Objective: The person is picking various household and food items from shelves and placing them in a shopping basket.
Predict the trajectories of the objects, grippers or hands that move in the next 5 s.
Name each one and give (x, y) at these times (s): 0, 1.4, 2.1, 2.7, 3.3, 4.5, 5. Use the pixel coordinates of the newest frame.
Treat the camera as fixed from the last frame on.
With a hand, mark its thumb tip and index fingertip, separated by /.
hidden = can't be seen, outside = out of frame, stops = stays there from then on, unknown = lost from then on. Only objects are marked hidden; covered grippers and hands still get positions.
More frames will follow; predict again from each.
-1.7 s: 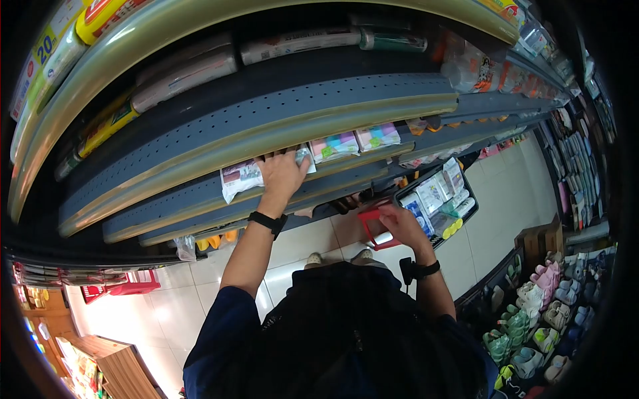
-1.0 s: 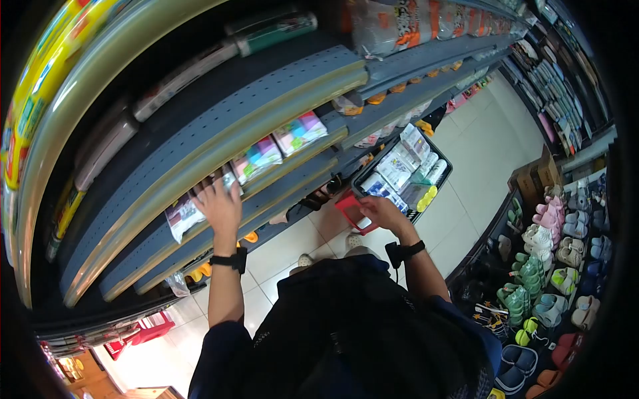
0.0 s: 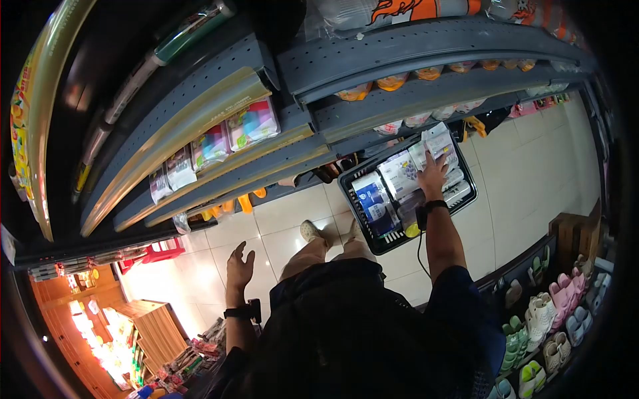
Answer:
white and purple garbage bag pack: (438, 145) (402, 177) (201, 235) (148, 199) (156, 191) (141, 194) (141, 194)
left hand: (252, 251)/(243, 240) (277, 246)/(269, 234) (206, 243)/(203, 229) (137, 191)/(143, 192) (147, 185)/(151, 189) (222, 202)/(223, 197) (236, 219)/(235, 213)
right hand: (419, 171)/(428, 151) (406, 179)/(413, 173) (256, 245)/(250, 227) (235, 251)/(239, 233) (252, 247)/(258, 232) (399, 226)/(410, 220) (371, 204)/(387, 198)

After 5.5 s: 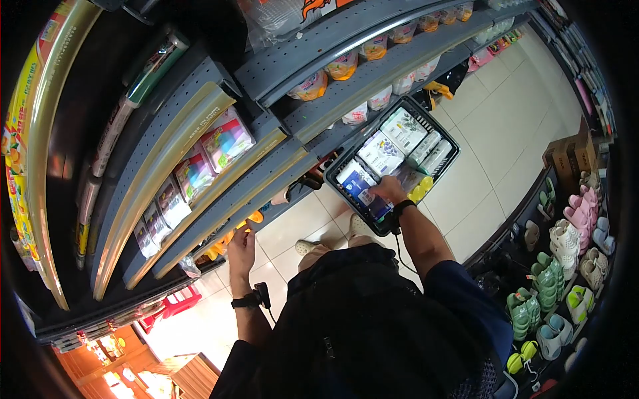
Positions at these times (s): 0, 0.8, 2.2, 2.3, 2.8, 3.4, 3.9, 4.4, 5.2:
blue and white garbage bag pack: (359, 184) (327, 190) (273, 249) (267, 256) (232, 305) (181, 340) (135, 313) (128, 276) (131, 269)
yellow and white garbage bag pack: (417, 187) (417, 187) (417, 184) (417, 182) (394, 200) (230, 289) (191, 290) (194, 286) (184, 305)
left hand: (251, 231)/(248, 225) (303, 223)/(291, 200) (279, 261)/(263, 252) (276, 268)/(260, 259) (250, 305)/(239, 293) (199, 337)/(190, 330) (140, 313)/(140, 311) (116, 266)/(119, 260) (128, 251)/(128, 246)
right hand: (370, 190)/(381, 182) (339, 205)/(334, 173) (399, 197)/(409, 180) (402, 191)/(410, 179) (398, 205)/(404, 196) (240, 282)/(230, 273) (197, 279)/(184, 266) (201, 282)/(196, 267) (190, 306)/(186, 293)

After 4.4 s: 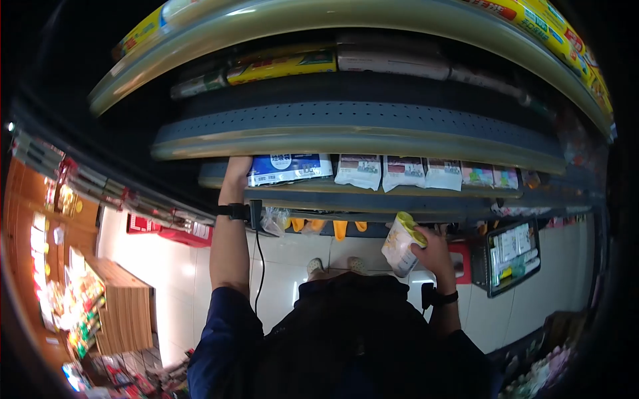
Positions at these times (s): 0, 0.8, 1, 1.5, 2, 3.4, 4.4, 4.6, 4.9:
yellow and white garbage bag pack: (403, 244) (361, 259) (340, 254) (252, 193) (230, 165) stops
left hand: (257, 139)/(261, 137) (269, 142)/(272, 137) (267, 148)/(268, 142) (241, 189)/(248, 174) (224, 141)/(229, 137) (233, 165)/(232, 147) (215, 148)/(209, 144) (215, 154)/(209, 150) (224, 150)/(222, 142)
right hand: (415, 244)/(418, 227) (367, 263)/(378, 247) (347, 256)/(356, 237) (285, 194)/(295, 165) (295, 217)/(298, 199) (336, 240)/(344, 226) (331, 237)/(340, 225) (329, 236)/(338, 223) (319, 233)/(326, 218)

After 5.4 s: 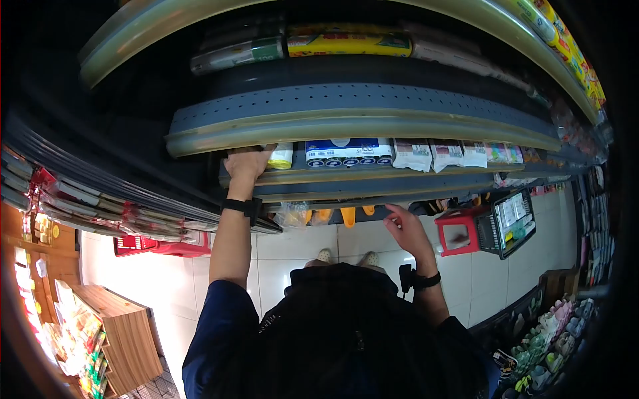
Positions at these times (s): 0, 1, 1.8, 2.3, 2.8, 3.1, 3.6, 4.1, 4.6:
yellow and white garbage bag pack: (278, 157) (275, 154) (280, 142) stops
small white and green leaf-print pack: hidden hidden (510, 221) (510, 221) (510, 221) (510, 221) (510, 221) (517, 218) (526, 213)
left hand: (278, 138)/(246, 127) (267, 148)/(246, 145) (392, 219)/(385, 207) (445, 222)/(443, 211) (468, 204)/(465, 195) (467, 196)/(463, 187) (467, 206)/(460, 198) (472, 222)/(463, 214) (491, 205)/(484, 196)
right hand: (387, 220)/(389, 205) (395, 223)/(399, 209) (473, 264)/(475, 254) (484, 286)/(486, 281) (502, 257)/(502, 254) (504, 240)/(504, 237) (513, 219)/(518, 220) (514, 216)/(521, 221) (533, 221)/(530, 215)

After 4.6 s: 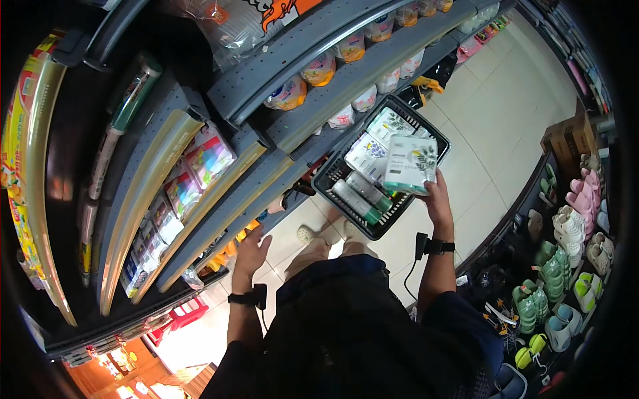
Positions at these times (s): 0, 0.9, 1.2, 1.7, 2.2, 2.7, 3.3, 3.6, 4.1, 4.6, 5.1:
small white and green leaf-print pack: (410, 165) (266, 194) (258, 175) stops
small white and green leaf-print pack: (415, 147) (415, 147) (415, 147) (415, 147) (415, 147) (423, 144) (414, 163) (372, 178) (301, 230) (266, 227) (228, 206)
left hand: (270, 235)/(262, 223) (261, 202)/(262, 198) (244, 173)/(246, 173) (243, 167)/(243, 166) (242, 173)/(241, 175) (252, 220)/(252, 218) (275, 211)/(274, 208) (310, 199)/(307, 192) (281, 217)/(277, 199) (249, 232)/(254, 224) (221, 207)/(226, 204)
right hand: (427, 179)/(428, 161) (330, 218)/(328, 198) (358, 222)/(364, 206) (374, 232)/(383, 219) (391, 194)/(401, 184) (406, 150)/(418, 147) (422, 172)/(417, 173) (398, 197)/(388, 187) (331, 218)/(323, 208) (283, 218)/(286, 208) (278, 224)/(283, 214)

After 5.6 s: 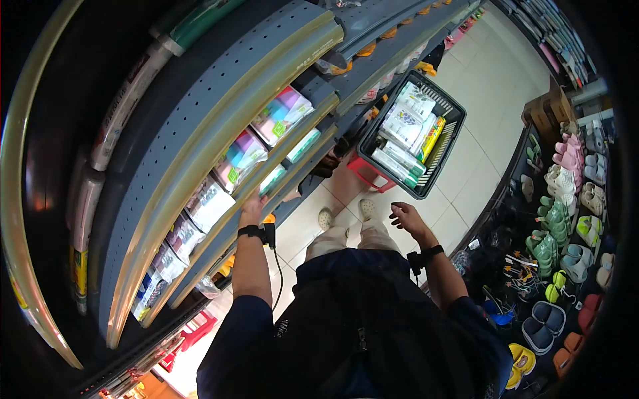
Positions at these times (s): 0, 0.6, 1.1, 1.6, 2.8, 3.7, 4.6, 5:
large white leaf-print pack: (414, 103) (414, 103) (414, 103) (414, 103) (357, 156) (314, 220) (248, 204) (254, 195)
large white leaf-print pack: hidden hidden hidden hidden (416, 100) (428, 96) (411, 190) (399, 224)
left hand: (257, 178)/(254, 179) (257, 177)/(252, 179) (277, 204)/(277, 212) (316, 205)/(309, 207) (376, 143)/(363, 133) (317, 215)/(306, 220) (221, 207)/(218, 204) (229, 200)/(228, 201)
right hand: (392, 204)/(391, 203) (391, 193)/(389, 192) (426, 143)/(423, 144) (423, 103)/(422, 110) (423, 117)/(423, 121) (435, 98)/(432, 103) (427, 194)/(425, 192) (415, 228)/(414, 227)

